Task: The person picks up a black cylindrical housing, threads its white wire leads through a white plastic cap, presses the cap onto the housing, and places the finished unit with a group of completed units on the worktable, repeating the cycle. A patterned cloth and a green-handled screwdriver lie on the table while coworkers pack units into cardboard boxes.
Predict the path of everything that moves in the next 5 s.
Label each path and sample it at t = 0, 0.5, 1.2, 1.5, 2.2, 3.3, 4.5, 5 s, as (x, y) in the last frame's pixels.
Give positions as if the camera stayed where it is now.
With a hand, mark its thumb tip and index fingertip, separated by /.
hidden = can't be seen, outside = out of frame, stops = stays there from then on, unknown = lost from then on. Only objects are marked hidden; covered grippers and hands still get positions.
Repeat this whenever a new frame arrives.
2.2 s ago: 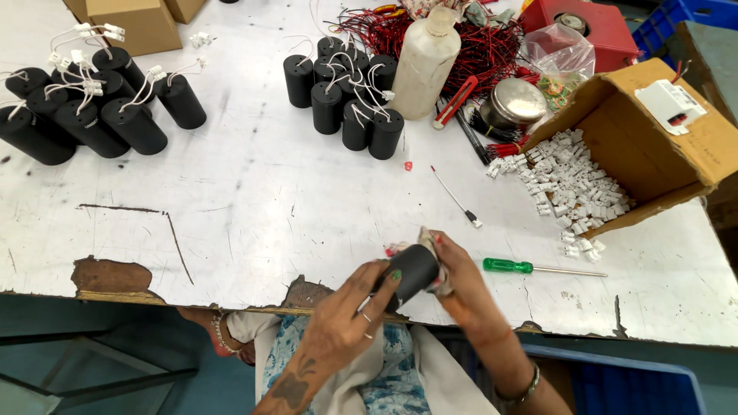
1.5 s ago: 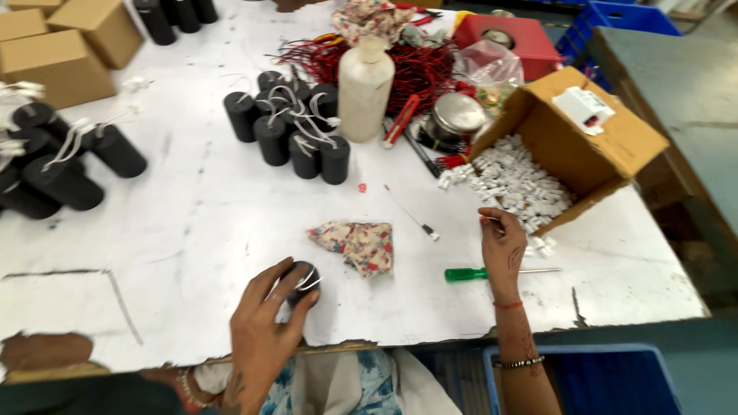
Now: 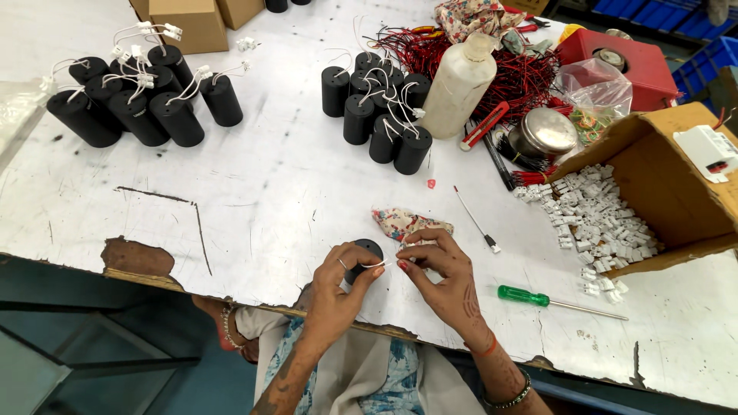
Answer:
left hand: (379, 269)/(374, 263) (389, 268)/(384, 263) (390, 266)/(386, 262) (393, 269)/(389, 267) (389, 272)/(389, 268) (391, 271)/(389, 269) (394, 279)/(395, 274) (395, 280)/(397, 275)
right hand: (404, 264)/(399, 255) (404, 267)/(402, 258) (409, 261)/(407, 252) (414, 263)/(405, 259) (406, 263)/(402, 267) (404, 257)/(398, 264) (420, 281)/(404, 268) (414, 283)/(407, 251)

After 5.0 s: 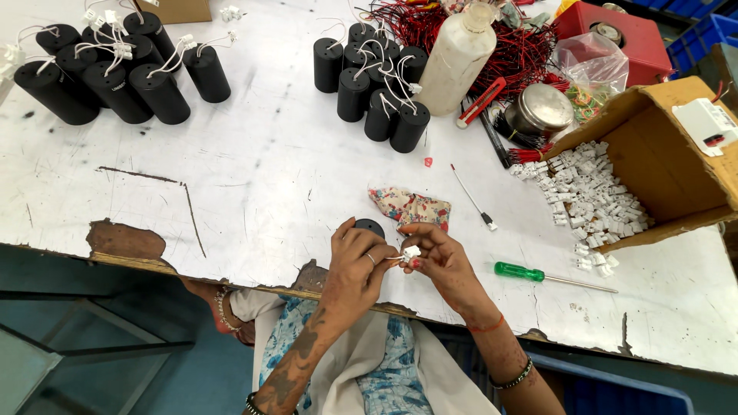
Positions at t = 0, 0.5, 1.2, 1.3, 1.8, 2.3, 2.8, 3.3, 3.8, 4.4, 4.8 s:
small white plastic connector cap: (411, 254) (410, 247) (406, 244) (405, 245) (402, 246) (402, 249) (406, 251) (400, 263) (397, 263) (404, 255) (407, 249)
left hand: (391, 261)/(393, 255) (395, 255)/(395, 253) (392, 248)/(394, 242) (392, 248)/(395, 242) (390, 247)/(393, 242) (391, 249)/(394, 243) (390, 250)/(392, 243) (393, 252)/(396, 247) (391, 249)/(394, 246) (391, 248)/(392, 242) (386, 240)/(384, 235)
right hand: (410, 263)/(402, 232) (408, 257)/(404, 235) (414, 247)/(412, 235) (413, 248)/(411, 237) (410, 247)/(411, 237) (409, 250)/(415, 243) (414, 245)/(413, 236) (407, 248)/(405, 248) (406, 245)/(404, 248) (422, 231)/(404, 227) (411, 249)/(403, 243)

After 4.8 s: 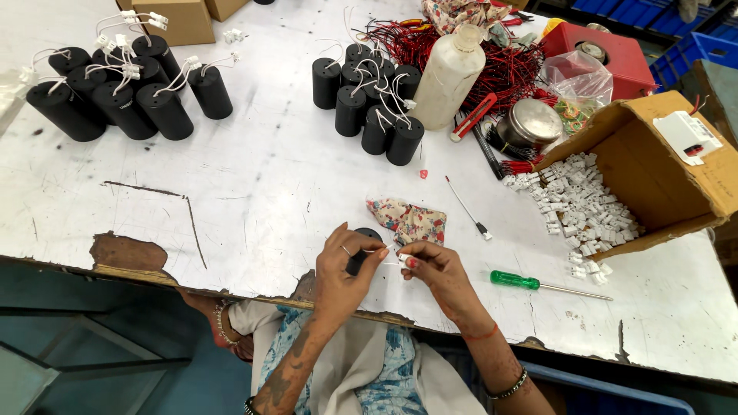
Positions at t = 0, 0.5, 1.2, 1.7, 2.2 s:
left hand: (383, 251)/(381, 246) (388, 257)/(389, 253) (388, 264)/(393, 260) (391, 261)/(392, 257) (376, 269)/(342, 217)
right hand: (409, 260)/(400, 255) (410, 260)/(402, 251) (408, 264)/(403, 261) (406, 261)/(400, 253) (445, 250)/(442, 239)

